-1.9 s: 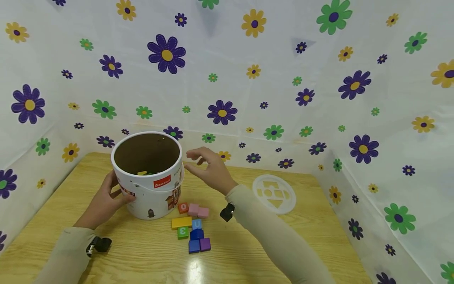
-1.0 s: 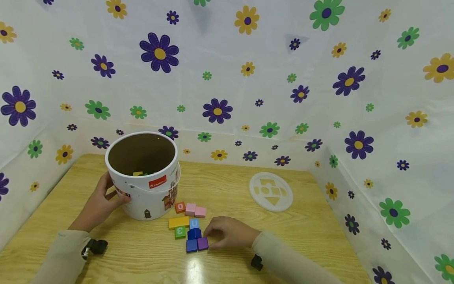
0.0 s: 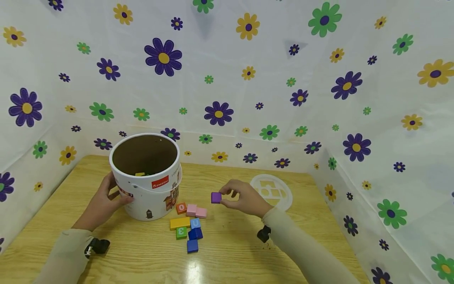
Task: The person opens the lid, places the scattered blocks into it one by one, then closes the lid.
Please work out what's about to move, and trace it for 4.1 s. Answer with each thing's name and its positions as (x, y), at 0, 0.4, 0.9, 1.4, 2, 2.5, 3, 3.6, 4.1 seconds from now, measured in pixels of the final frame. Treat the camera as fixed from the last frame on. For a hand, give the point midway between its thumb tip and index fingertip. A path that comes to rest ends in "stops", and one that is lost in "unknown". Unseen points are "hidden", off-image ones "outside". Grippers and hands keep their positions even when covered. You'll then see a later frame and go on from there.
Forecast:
purple block: (216, 197) (209, 163) (184, 150) (162, 156) (154, 173) stops
right hand: (221, 197) (215, 165) (190, 151) (170, 156) (194, 169) (206, 205) (206, 210) stops

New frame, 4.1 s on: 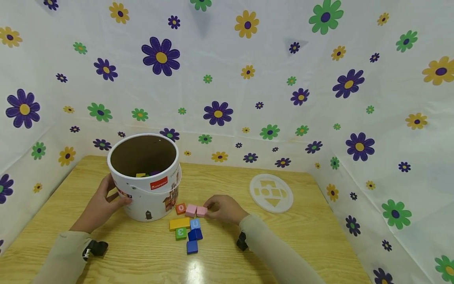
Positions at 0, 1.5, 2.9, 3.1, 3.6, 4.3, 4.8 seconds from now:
pink block: (201, 211) (157, 151) hidden hidden hidden hidden hidden
light blue number block: (195, 223) (195, 223) (195, 223) (195, 223) (195, 223) (199, 220) (211, 185)
right hand: (207, 210) (166, 151) (203, 192) (204, 210) (202, 221) (205, 217) (216, 185)

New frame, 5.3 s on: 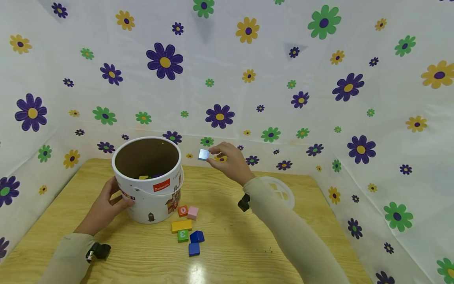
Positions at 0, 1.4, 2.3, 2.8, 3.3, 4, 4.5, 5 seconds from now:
dark blue block: (197, 237) (197, 237) (197, 237) (197, 236) (196, 236) (203, 214) (193, 158) (162, 153)
right hand: (209, 156) (188, 168) (205, 231) (204, 233) (203, 233) (209, 213) (199, 161) (170, 155)

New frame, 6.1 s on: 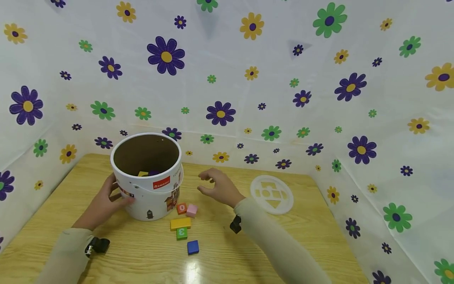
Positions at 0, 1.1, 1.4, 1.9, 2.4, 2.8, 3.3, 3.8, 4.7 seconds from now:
pink block: (192, 210) (192, 210) (193, 208) (208, 187) (207, 156) (179, 146) (157, 155) hidden hidden
right hand: (200, 182) (197, 209) (198, 208) (211, 187) (210, 157) (185, 148) (164, 153) (180, 156) (193, 216)

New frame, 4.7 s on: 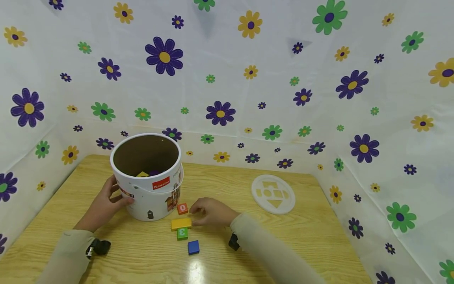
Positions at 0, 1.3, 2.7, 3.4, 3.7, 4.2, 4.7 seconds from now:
long yellow block: (181, 223) (197, 208) (190, 146) (159, 156) hidden hidden hidden
right hand: (194, 217) (208, 206) (202, 150) (172, 156) (176, 155) (202, 183) (202, 236)

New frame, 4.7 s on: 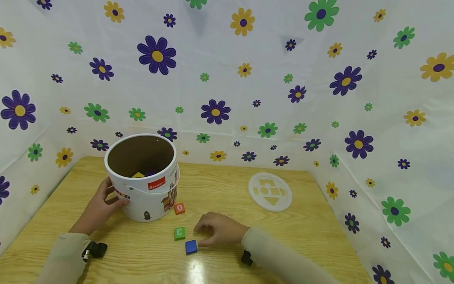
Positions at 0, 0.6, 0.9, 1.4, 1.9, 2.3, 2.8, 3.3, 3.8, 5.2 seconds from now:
blue square block: (191, 247) (190, 247) (194, 241) (207, 200) (204, 159) (179, 148) (158, 158) hidden hidden hidden
green number 3 block: (179, 234) (179, 234) (179, 234) (179, 234) (179, 234) (179, 234) (179, 234) (179, 234) (179, 234) (211, 192)
right hand: (199, 235) (196, 243) (200, 236) (213, 199) (210, 160) (186, 150) (166, 157) (182, 171) (185, 230) (215, 192)

